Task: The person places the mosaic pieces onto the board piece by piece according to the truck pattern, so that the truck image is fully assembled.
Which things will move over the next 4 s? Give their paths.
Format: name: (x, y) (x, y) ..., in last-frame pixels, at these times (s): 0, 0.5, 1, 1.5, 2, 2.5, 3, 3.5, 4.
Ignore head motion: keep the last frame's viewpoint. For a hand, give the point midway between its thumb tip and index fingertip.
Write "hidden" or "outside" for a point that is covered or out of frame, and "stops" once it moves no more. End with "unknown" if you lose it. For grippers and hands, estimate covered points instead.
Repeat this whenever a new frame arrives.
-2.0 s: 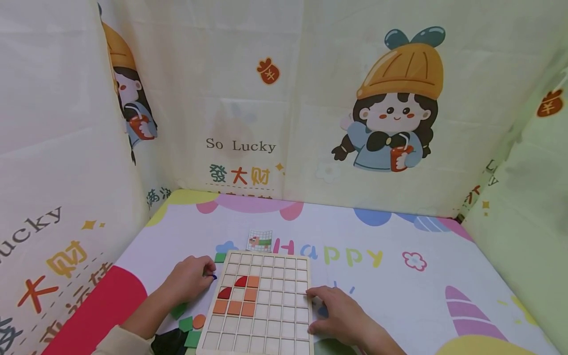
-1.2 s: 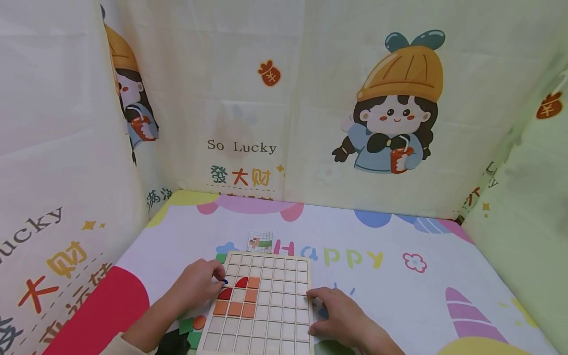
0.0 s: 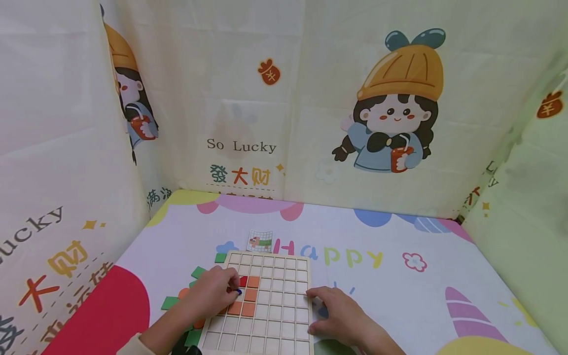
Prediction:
left hand: (238, 296) (238, 299) (237, 300) (236, 300) (235, 300) (234, 301) (224, 294) (200, 284) (187, 285)

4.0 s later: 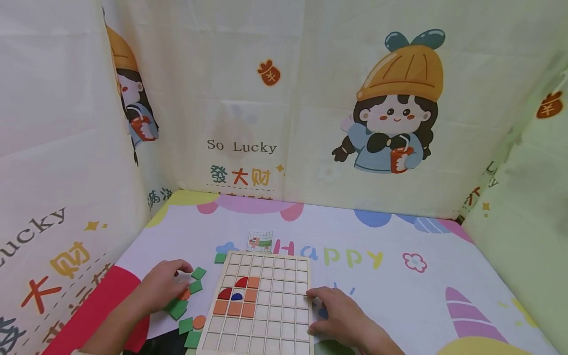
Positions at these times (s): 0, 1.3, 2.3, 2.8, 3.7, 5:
green square mosaic tile: (198, 273) (198, 273) (200, 272) (208, 272) (236, 280) (259, 292)
left hand: (188, 285) (194, 277) (195, 278) (203, 278) (233, 284) (258, 296)

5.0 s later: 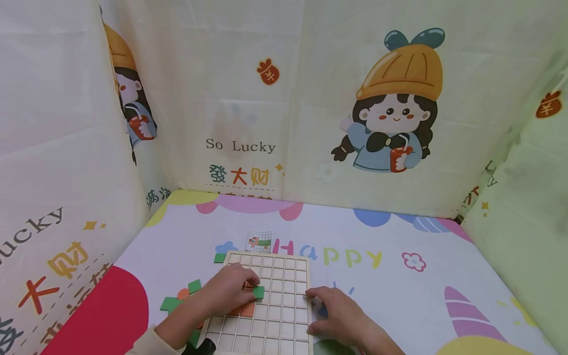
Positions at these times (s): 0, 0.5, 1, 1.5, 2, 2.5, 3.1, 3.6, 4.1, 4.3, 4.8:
left hand: (257, 296) (262, 301) (261, 300) (261, 299) (261, 300) (254, 291) (219, 264) (218, 266) (214, 269) stops

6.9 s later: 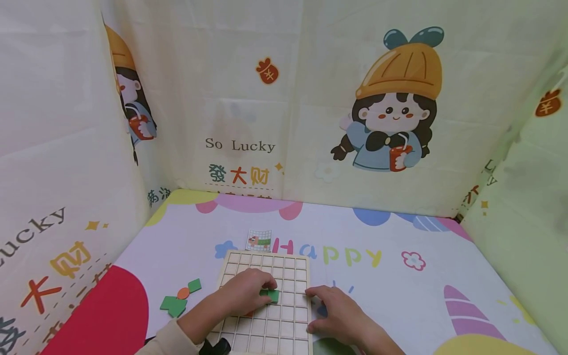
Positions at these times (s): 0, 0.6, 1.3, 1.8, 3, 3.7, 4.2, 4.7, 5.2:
green square mosaic tile: (194, 285) (194, 285) (194, 285) (194, 285) (194, 285) (194, 285) (196, 284) (206, 282) (228, 285)
left hand: (275, 301) (276, 301) (277, 301) (270, 294) (210, 287) (194, 292) (194, 291) (205, 290) (229, 291)

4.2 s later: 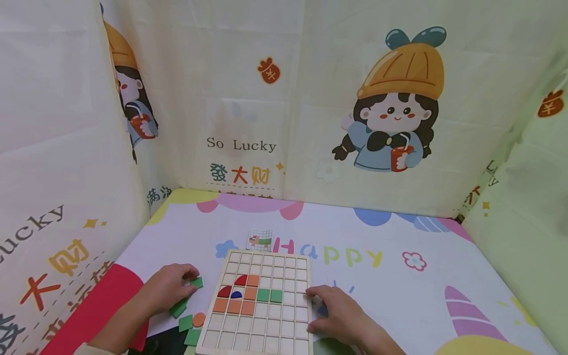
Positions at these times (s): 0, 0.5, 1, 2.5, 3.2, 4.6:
green square mosaic tile: (196, 283) (206, 281) (229, 284) (285, 296) stops
left hand: (195, 290) (205, 289) (230, 290) (288, 301) stops

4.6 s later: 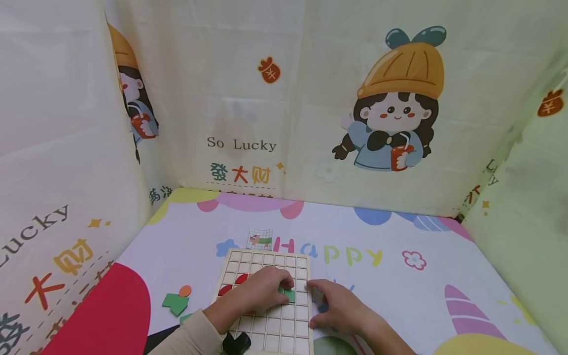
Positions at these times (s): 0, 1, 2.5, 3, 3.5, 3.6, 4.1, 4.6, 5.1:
green square mosaic tile: (169, 300) (169, 300) (169, 300) (169, 300) (172, 299) (172, 298) (173, 293) (192, 283) (221, 280)
left hand: (292, 302) (265, 281) (181, 295) (174, 304) (172, 305) (172, 304) (172, 301) (191, 292) (221, 287)

